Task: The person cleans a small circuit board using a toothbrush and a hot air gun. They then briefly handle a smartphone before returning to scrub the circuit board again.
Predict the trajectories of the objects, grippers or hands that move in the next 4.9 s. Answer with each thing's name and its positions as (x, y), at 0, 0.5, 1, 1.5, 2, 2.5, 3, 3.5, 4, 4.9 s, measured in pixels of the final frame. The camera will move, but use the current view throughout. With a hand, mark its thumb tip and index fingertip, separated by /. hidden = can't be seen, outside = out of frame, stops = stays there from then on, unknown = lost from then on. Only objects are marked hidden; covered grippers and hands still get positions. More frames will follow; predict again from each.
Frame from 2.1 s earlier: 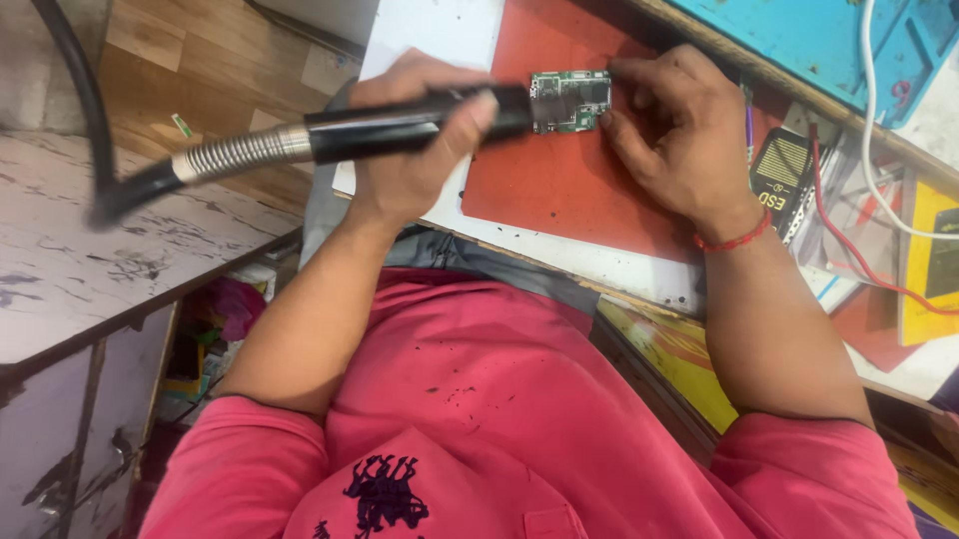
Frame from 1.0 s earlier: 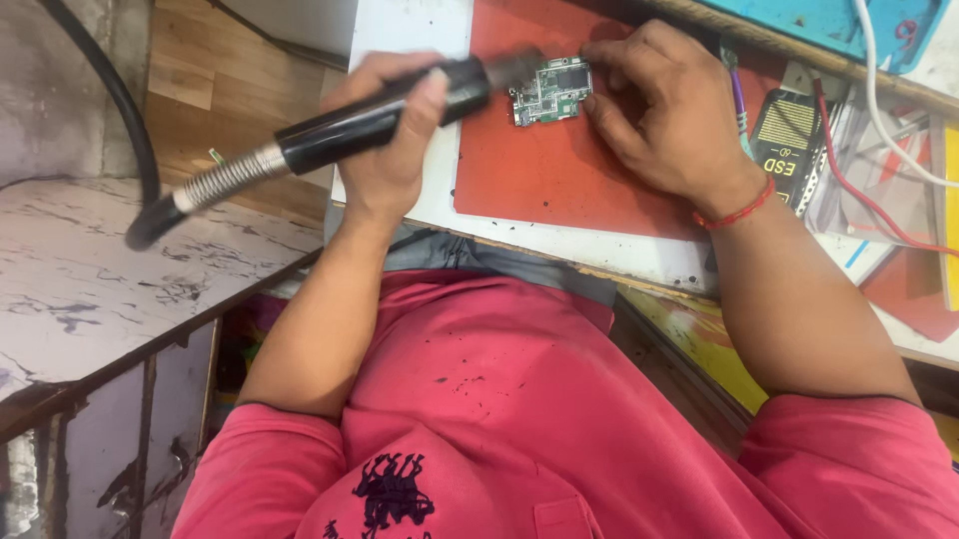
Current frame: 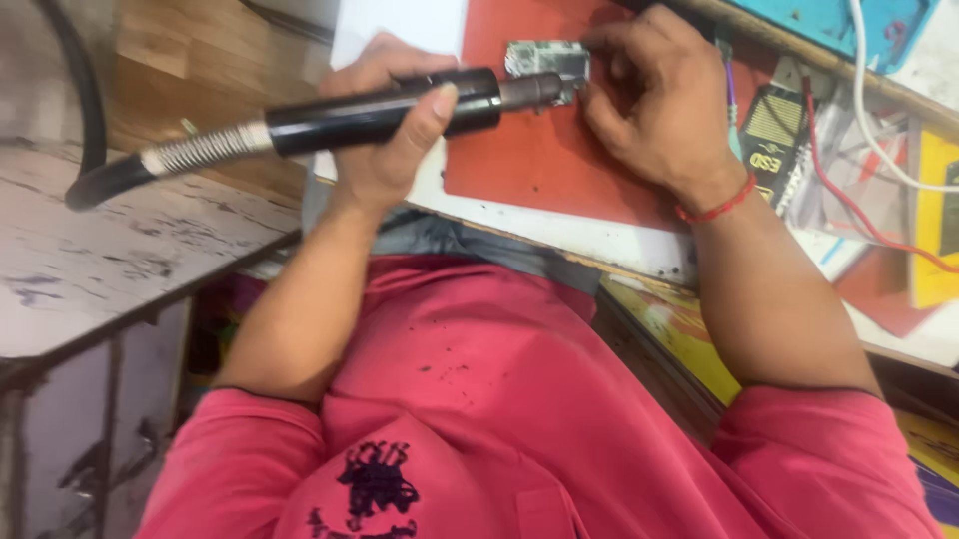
black hot air gun: (378, 115) (391, 124) (393, 145) (391, 127) (386, 120) (376, 105) (376, 88) (384, 99) (392, 114) (385, 108)
small green circuit board: (547, 69) (553, 70) (556, 91) (556, 76) (557, 81) (556, 71) (550, 80) (556, 73) stops
left hand: (442, 85)/(440, 62) (447, 98)/(445, 84) (447, 100)/(445, 84) (445, 87)/(444, 72) (445, 79)/(440, 65) (447, 81)/(442, 59) stops
right hand: (598, 83)/(597, 54) (599, 93)/(601, 51) (602, 105)/(603, 63) (600, 94)/(601, 52) stops

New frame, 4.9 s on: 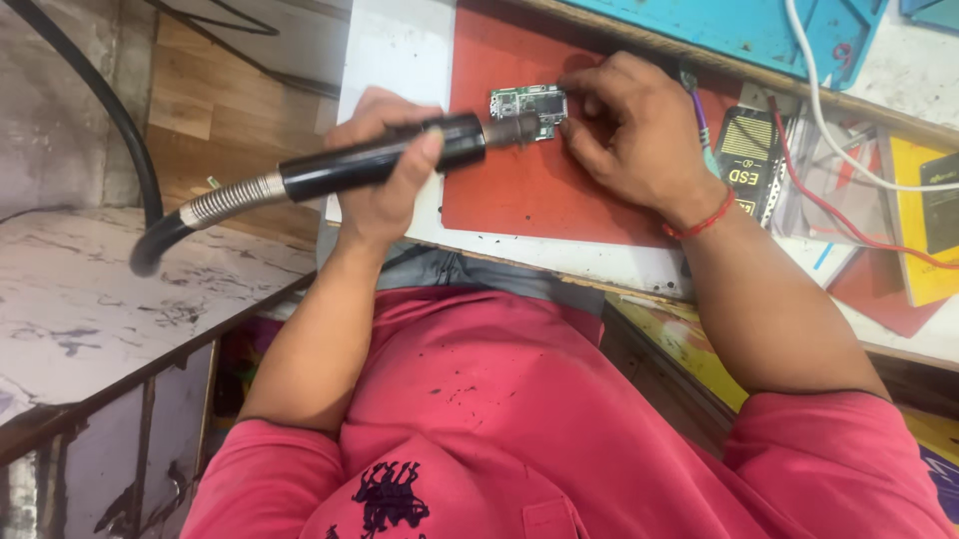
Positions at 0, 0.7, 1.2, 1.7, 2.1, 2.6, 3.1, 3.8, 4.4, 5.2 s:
black hot air gun: (378, 159) (378, 157) (385, 166) (387, 167) (380, 149) (383, 154) (391, 152) (395, 158) stops
left hand: (430, 126)/(424, 108) (433, 126)/(427, 107) (436, 129)/(428, 109) (434, 132)/(427, 115) (436, 120)/(431, 105) (430, 113)/(424, 97) (452, 121)/(442, 104) (455, 132)/(447, 115) (467, 130)/(457, 114) (464, 134)/(458, 118)
right hand: (573, 124)/(567, 88) (576, 125)/(570, 85) (577, 126)/(572, 84) (582, 122)/(578, 93) (585, 120)/(598, 111) (593, 112)/(598, 101) (593, 110)/(588, 82) stops

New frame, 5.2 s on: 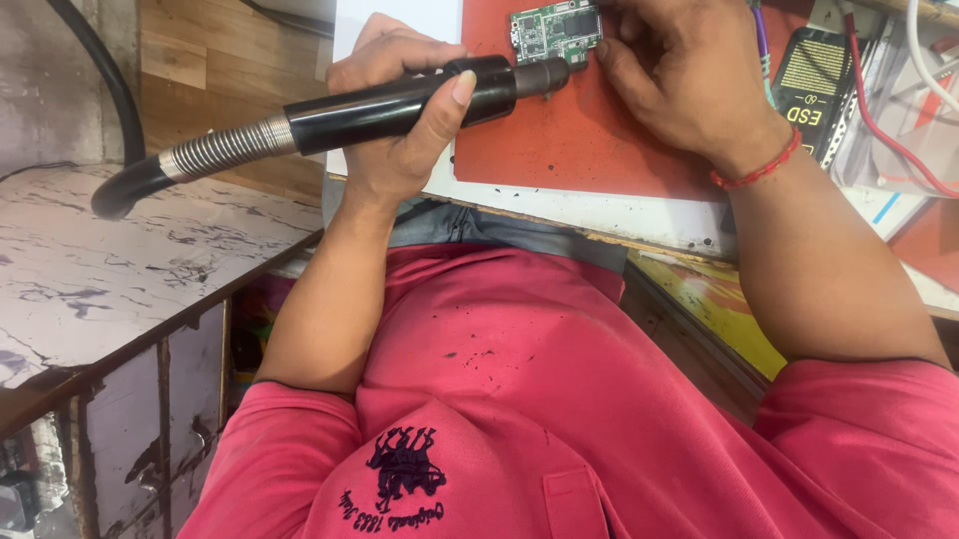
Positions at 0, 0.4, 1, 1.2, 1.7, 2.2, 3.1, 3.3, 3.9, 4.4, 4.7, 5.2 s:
black hot air gun: (397, 108) (390, 96) (374, 93) (387, 96) (378, 90) (378, 95) (372, 79) (379, 83) (394, 110) (388, 108) (351, 80) (354, 79)
left hand: (470, 81)/(462, 62) (460, 65)/(443, 43) (446, 68)/(433, 42) (462, 74)/(443, 39) (446, 70)/(432, 43) (442, 66)/(432, 43) (444, 65)/(431, 44) (451, 63)/(435, 37) (449, 72)/(439, 45) (436, 65)/(430, 46) (401, 40)/(399, 23) (413, 51)/(410, 33)
right hand: (615, 46)/(610, 14) (614, 46)/(608, 10) (607, 49)/(602, 9) (603, 48)/(600, 8) (602, 54)/(597, 8) (603, 55)/(595, 8) (602, 51)/(598, 12) (600, 54)/(597, 16) (596, 58)/(589, 11) (599, 54)/(598, 7) (609, 48)/(602, 4) (585, 72)/(586, 1)

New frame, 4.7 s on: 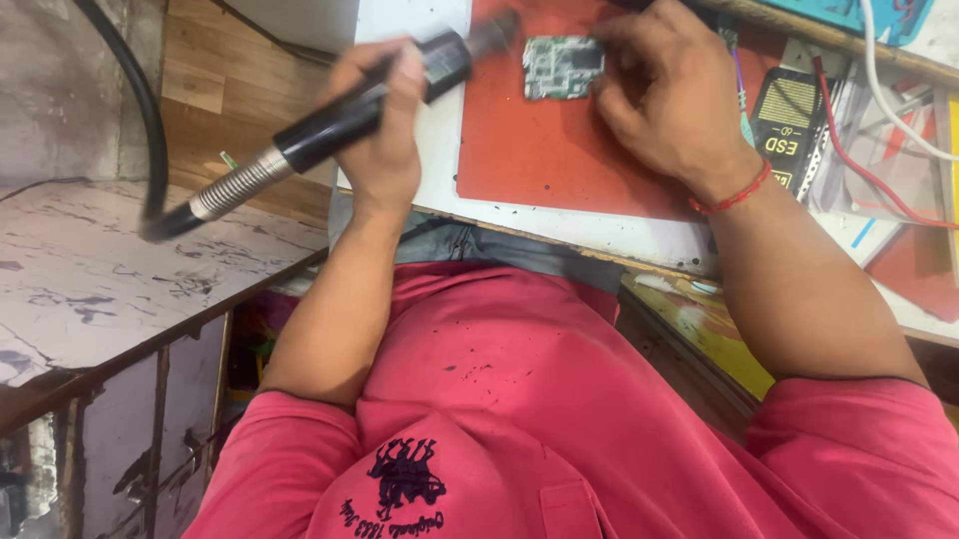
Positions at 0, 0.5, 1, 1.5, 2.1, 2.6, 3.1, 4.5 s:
black hot air gun: (372, 106) (375, 105) (360, 100) (382, 108) (399, 142) (409, 128) (405, 117) (435, 128)
small green circuit board: (563, 67) (564, 66) (565, 63) (561, 90) (550, 74) (554, 70) (575, 82) hidden
left hand: (419, 73)/(418, 58) (430, 83)/(427, 66) (412, 74)/(409, 65) (436, 84)/(432, 71) (455, 109)/(445, 92) (461, 101)/(449, 90) (460, 99)/(453, 85) (340, 114)/(358, 99)
right hand: (608, 85)/(602, 46) (586, 105)/(588, 42) (596, 99)/(597, 43) (594, 116)/(584, 58) (591, 90)/(589, 49) (594, 99)/(590, 47) (605, 106)/(595, 56) (554, 119)/(568, 28)

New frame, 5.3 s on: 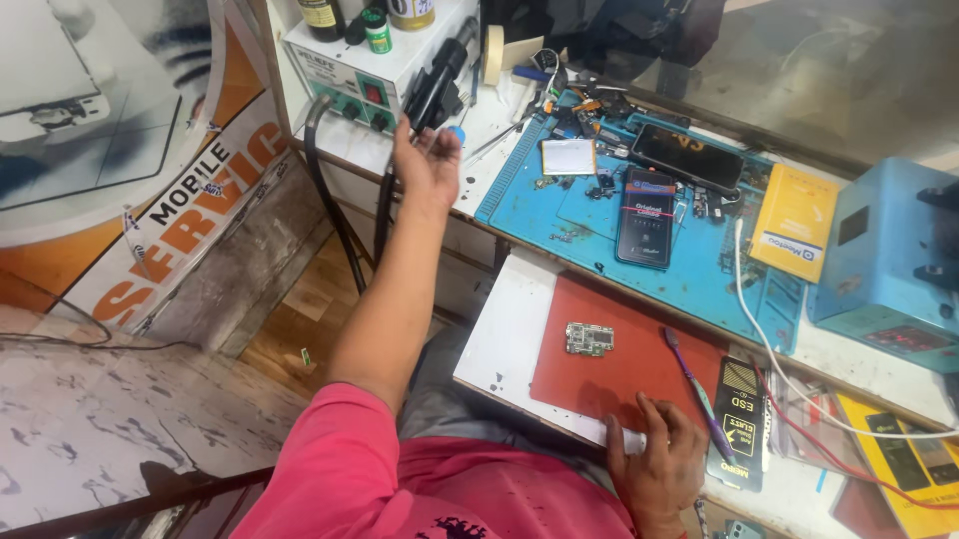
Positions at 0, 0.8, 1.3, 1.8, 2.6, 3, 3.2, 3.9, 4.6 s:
blue smartphone: hidden hidden hidden hidden (553, 284) (540, 280) (533, 282) (540, 301) (548, 301)
right hand: (614, 416)/(644, 393) (614, 419)/(640, 400) (613, 410)/(638, 393) (677, 336)/(581, 312) (548, 339)/(547, 274) (534, 335)/(586, 261) (533, 334)/(585, 264) (554, 350)/(520, 321) (582, 308)/(523, 309)

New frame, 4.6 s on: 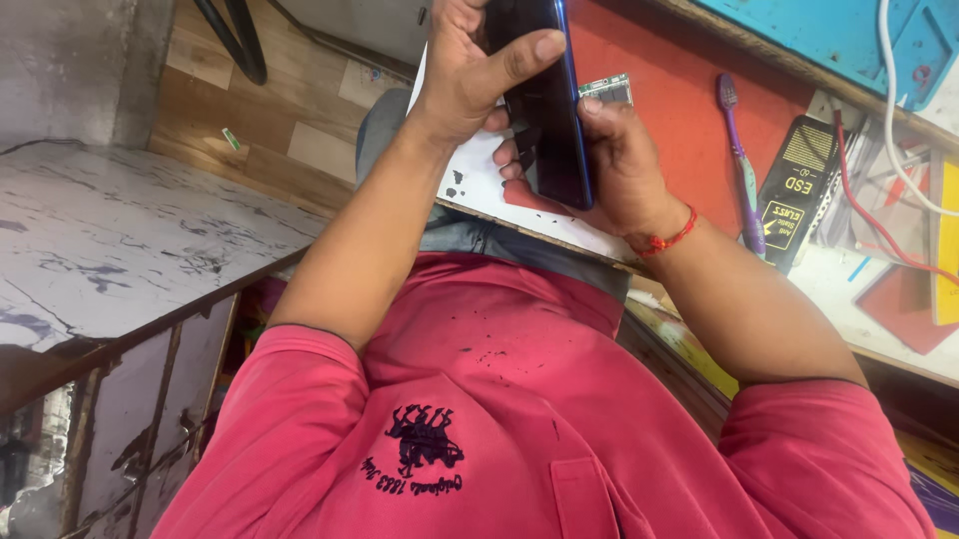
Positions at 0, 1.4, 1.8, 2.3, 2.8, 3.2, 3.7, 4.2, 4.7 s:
blue smartphone: (539, 93) (539, 103) (545, 107) (542, 113) (540, 113) (541, 116) (527, 116) (534, 118) (502, 27)
left hand: (548, 42)/(537, 32) outside/(579, 16) outside/(591, 36) outside/(574, 39) outside/(567, 28) outside/(570, 38) outside/(556, 54) outside/(568, 28) outside
right hand: (593, 96)/(502, 114) (608, 75)/(507, 108) (613, 78)/(507, 106) (604, 85)/(509, 112) (603, 82)/(506, 113) (604, 80)/(503, 113) (592, 122)/(491, 111) (593, 105)/(499, 118) (679, 44)/(506, 67)

